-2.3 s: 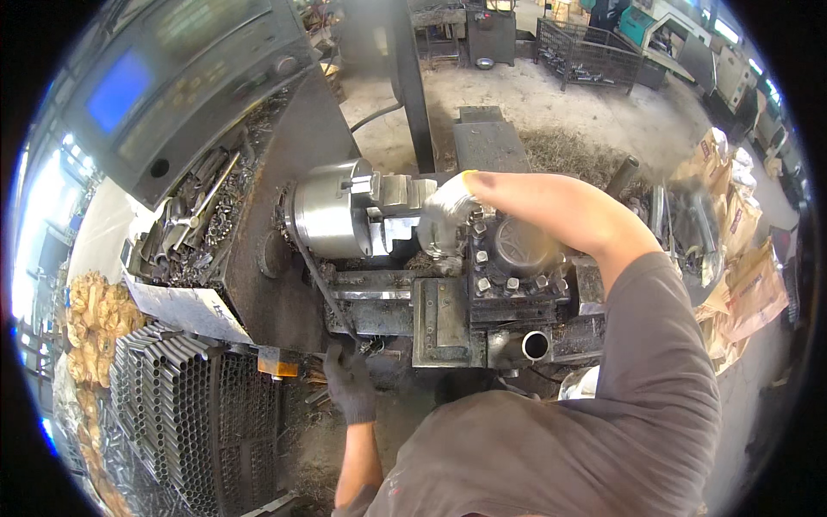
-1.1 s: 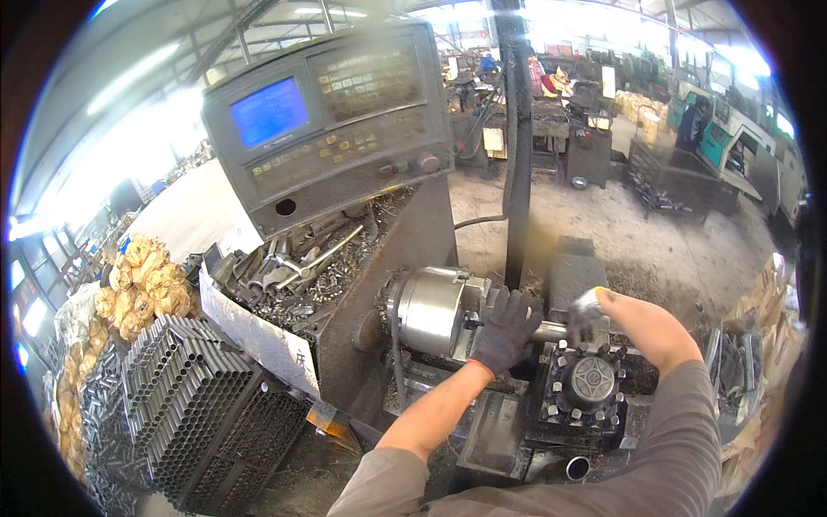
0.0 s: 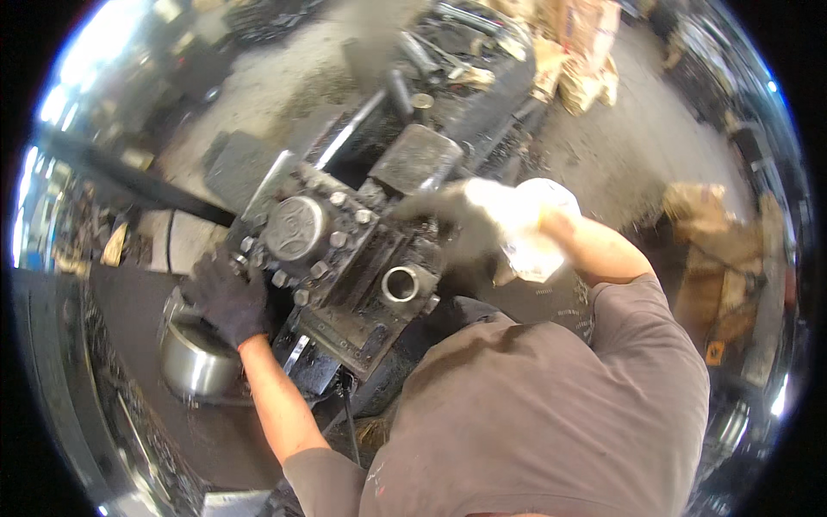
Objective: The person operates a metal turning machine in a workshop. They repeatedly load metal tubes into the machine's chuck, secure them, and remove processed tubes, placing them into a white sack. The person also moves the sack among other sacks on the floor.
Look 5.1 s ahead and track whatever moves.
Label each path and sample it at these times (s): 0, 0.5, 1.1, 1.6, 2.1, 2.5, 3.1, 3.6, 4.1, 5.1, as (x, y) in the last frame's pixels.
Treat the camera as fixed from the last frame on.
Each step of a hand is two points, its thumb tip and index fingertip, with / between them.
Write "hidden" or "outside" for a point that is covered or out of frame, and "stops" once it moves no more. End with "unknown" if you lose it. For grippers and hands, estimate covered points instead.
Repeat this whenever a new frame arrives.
steel tube: (404, 288) (226, 232) (234, 251) (235, 260) (235, 260) hidden hidden hidden hidden hidden
left hand: (248, 265)/(217, 246) (318, 409)/(319, 401) (321, 485)/(332, 482) (314, 495)/(309, 498) (104, 361)/(74, 370) (233, 378)/(208, 376) (615, 387)/(614, 387) (577, 388)/(582, 380) (662, 329)/(669, 320) (622, 439)/(624, 435)
right hand: (457, 249)/(429, 211) (280, 188)/(252, 185) (259, 242)/(252, 244) (302, 100)/(300, 89) (312, 109)/(290, 113) (383, 240)/(353, 246) (412, 345)/(411, 342) (413, 463)/(412, 460) (456, 466)/(453, 463) outside

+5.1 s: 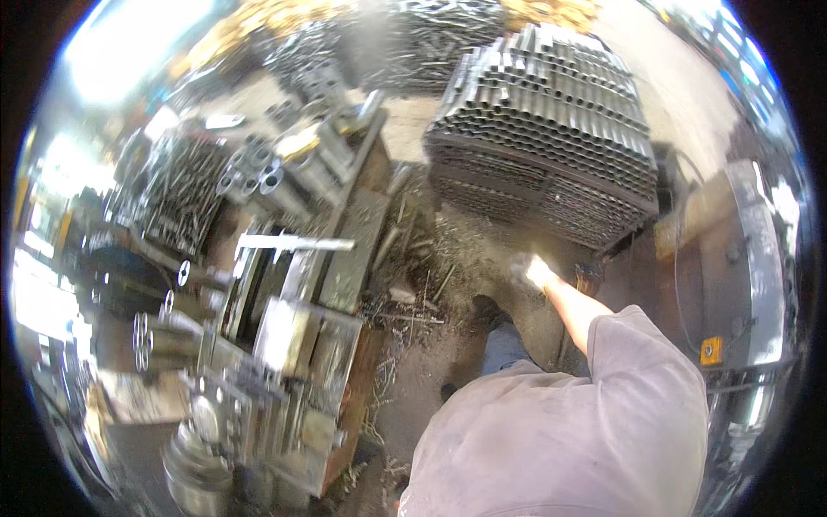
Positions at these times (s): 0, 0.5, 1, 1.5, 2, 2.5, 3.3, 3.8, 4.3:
steel tube: hidden hidden (536, 66) (472, 200) (369, 482) (260, 479) stops
steel tube: hidden hidden (546, 75) (475, 245) (397, 422) (294, 446) stops
left hand: (358, 439)/(349, 435) (429, 323)/(421, 326) (441, 334)/(436, 343) (461, 323)/(423, 309) (397, 446)/(370, 445) (290, 450)/(276, 449) (335, 500)/(321, 503) (341, 511)/(335, 509) (207, 424)/(186, 417)
right hand: (512, 270)/(510, 266) (535, 92)/(554, 81) (539, 82)/(549, 79) (492, 230)/(477, 233) (417, 412)/(395, 409) (294, 451)/(274, 448) (210, 422)/(211, 419) (166, 396)/(162, 390) (225, 392)/(217, 391)

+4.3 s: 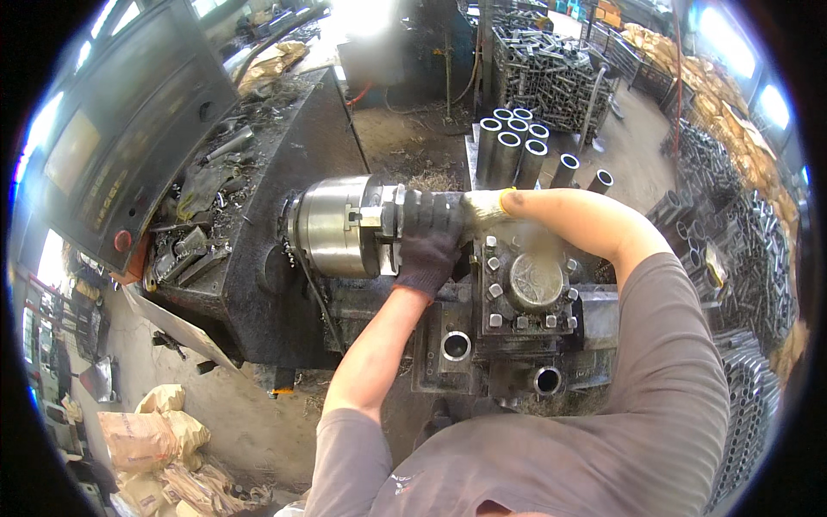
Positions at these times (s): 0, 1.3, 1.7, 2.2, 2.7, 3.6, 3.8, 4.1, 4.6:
steel tube: hidden (520, 225) hidden hidden hidden (628, 194) (674, 262) (557, 455) (432, 502)
steel tube: (455, 348) (455, 348) (457, 300) (481, 227) (471, 229) (476, 250) (477, 258) (481, 278) hidden
left hand: (459, 238)/(460, 209) (465, 351)/(444, 315) (478, 280)/(464, 263) (369, 372)/(370, 370) (258, 400)/(274, 407) (165, 224)/(139, 209) (173, 198)/(147, 182) (439, 439)/(432, 380) (408, 516)/(403, 516)
right hand: (475, 237)/(469, 226) (545, 230)/(541, 207) (472, 236)/(465, 226) (511, 240)/(514, 233) (485, 241)/(485, 226) (629, 189)/(628, 189) (680, 259)/(673, 241) (529, 464)/(519, 439) (438, 496)/(431, 485)

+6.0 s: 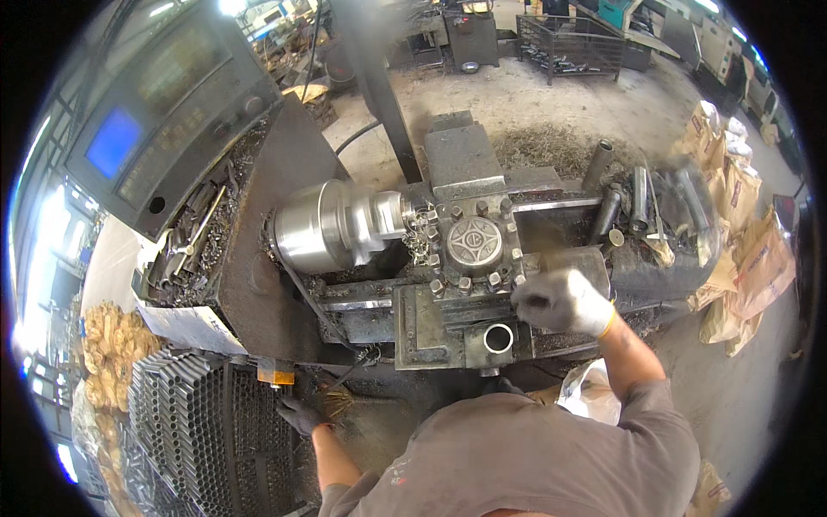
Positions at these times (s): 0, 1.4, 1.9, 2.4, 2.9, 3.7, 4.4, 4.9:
steel tube: hidden (413, 215) (413, 215) (435, 212) (457, 209) hidden hidden hidden
steel tube: (490, 344) (490, 344) (490, 344) (490, 344) (490, 344) (490, 344) (443, 201) (410, 199)
left hand: (288, 396)/(282, 402) (385, 431)/(383, 430) (378, 396)/(372, 391) (420, 226)/(412, 192) (421, 223)/(414, 190) (416, 224)/(410, 192) (274, 389)/(281, 380) (276, 390)/(286, 386)
right hand: (517, 316)/(512, 298) (511, 143)/(510, 138) (502, 169)/(501, 163) (435, 221)/(429, 213) (491, 210)/(488, 205) (553, 355)/(562, 314) (482, 201)/(484, 195) (415, 207)/(403, 190)

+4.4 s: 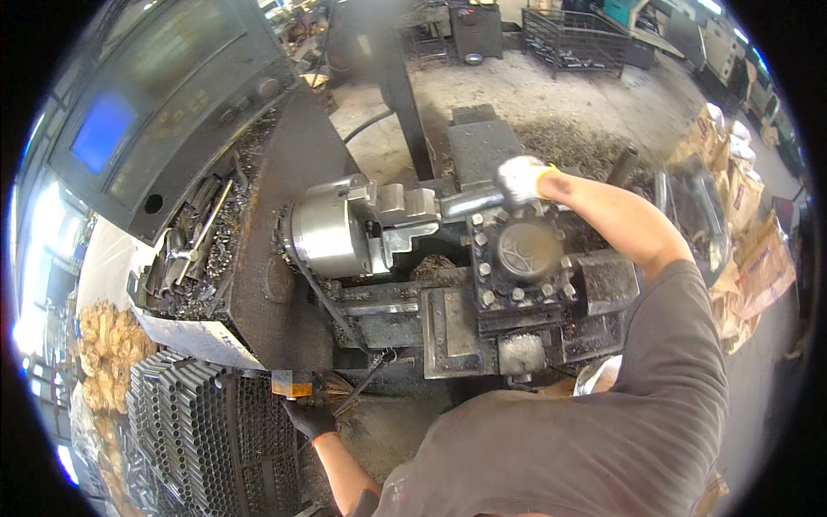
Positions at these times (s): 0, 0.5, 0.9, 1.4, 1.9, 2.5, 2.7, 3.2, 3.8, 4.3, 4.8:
steel tube: (473, 200) (437, 197) (443, 208) (443, 208) hidden hidden hidden hidden hidden hidden hidden
left hand: (286, 398)/(293, 387) (289, 398)/(299, 394) (265, 297)/(239, 280) (313, 189)/(282, 163) outside (506, 495)/(508, 494) (496, 507)/(504, 503) outside outside outside (530, 494)/(534, 487)
right hand: (513, 201)/(515, 195) (442, 205)/(427, 186) (583, 253)/(572, 233) (540, 351)/(530, 336) (410, 464)/(370, 456) (351, 451)/(346, 447) (374, 411)/(373, 407) (334, 481)/(336, 481) (362, 493)/(361, 491) outside unknown

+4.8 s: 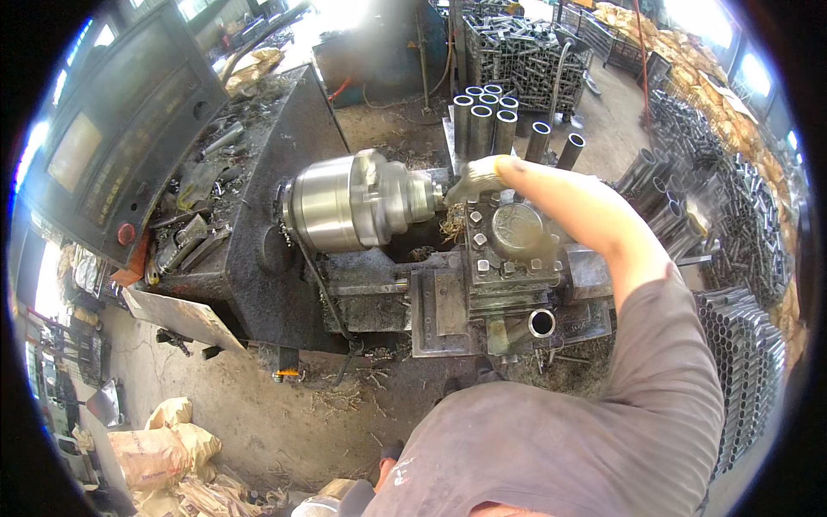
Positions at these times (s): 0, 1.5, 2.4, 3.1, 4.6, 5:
steel tube: (439, 195) (479, 196) (501, 192) hidden (620, 266) (519, 375)
steel tube: (531, 328) (531, 328) (473, 167) (463, 200) (440, 190) (440, 190)
left hand: (405, 438)/(401, 437) (405, 440)/(398, 436) (367, 388)/(368, 390) (264, 389)/(282, 392) (323, 310)/(306, 293) (439, 516)/outside
right hand: (451, 207)/(460, 186) (512, 205)/(504, 201) (524, 174)/(517, 161) (494, 209)/(490, 197) (608, 286)/(607, 255) (520, 401)/(505, 380)

